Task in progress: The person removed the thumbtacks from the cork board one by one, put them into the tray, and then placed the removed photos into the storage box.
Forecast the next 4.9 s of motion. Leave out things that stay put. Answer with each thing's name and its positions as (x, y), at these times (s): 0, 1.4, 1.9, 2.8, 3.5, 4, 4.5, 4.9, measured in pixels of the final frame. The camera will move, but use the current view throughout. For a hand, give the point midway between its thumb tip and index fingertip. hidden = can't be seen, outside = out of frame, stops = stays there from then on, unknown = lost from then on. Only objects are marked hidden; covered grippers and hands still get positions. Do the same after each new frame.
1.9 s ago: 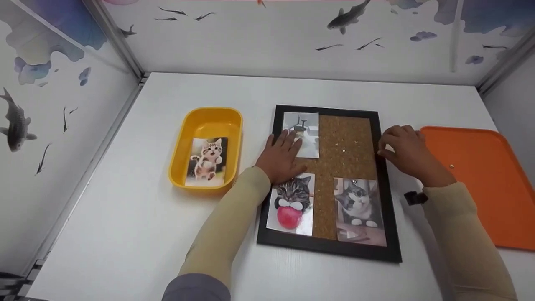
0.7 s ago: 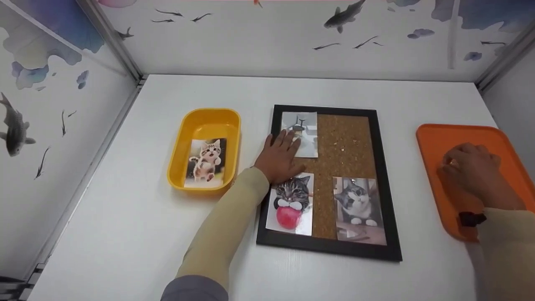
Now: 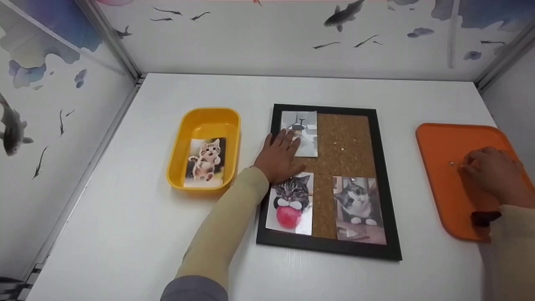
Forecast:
right hand: (467, 168) (465, 171) (464, 174) (459, 163) (428, 154) (411, 152) (393, 152) (380, 150)

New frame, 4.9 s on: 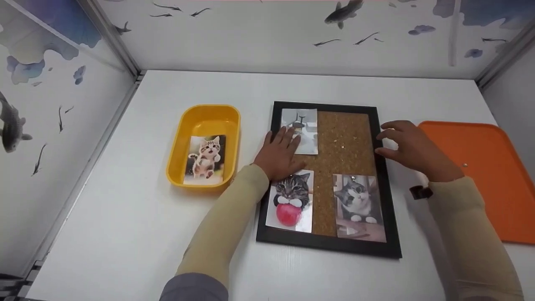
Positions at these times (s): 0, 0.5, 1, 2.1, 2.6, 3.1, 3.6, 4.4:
right hand: (380, 148) (360, 147) (346, 143) (325, 125) (319, 128) (314, 127) (312, 122) (312, 113)

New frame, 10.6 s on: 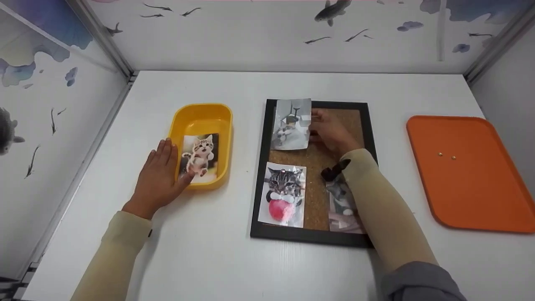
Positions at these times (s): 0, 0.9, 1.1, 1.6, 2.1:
pale photo of a white cat in a gray room: (292, 125) (290, 123) (287, 122) (282, 121) (276, 122)
right hand: (309, 121) (310, 118) (308, 118) (302, 117) (296, 117)

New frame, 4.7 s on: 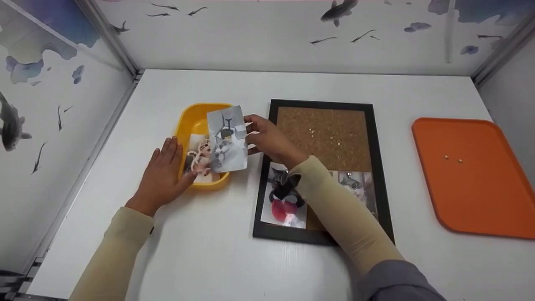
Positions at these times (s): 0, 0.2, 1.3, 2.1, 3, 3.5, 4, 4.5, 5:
pale photo of a white cat in a gray room: (227, 140) (220, 143) (195, 150) (195, 155) (199, 157) (201, 156) stops
right hand: (245, 132) (237, 135) (208, 142) (204, 149) (210, 152) (214, 151) (216, 150) (218, 149) (245, 141)

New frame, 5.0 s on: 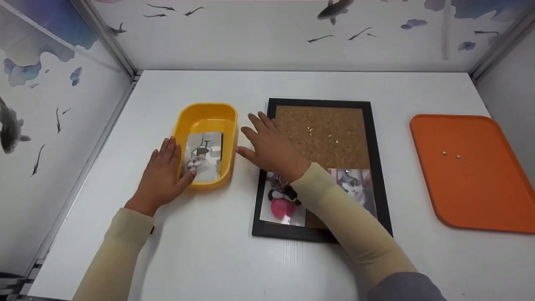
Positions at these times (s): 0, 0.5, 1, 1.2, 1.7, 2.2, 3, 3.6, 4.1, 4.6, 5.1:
right hand: (243, 140) (284, 139) (323, 139) (340, 142) (362, 155) (367, 160) (369, 159) (364, 161) (358, 163) (350, 169) (347, 176)

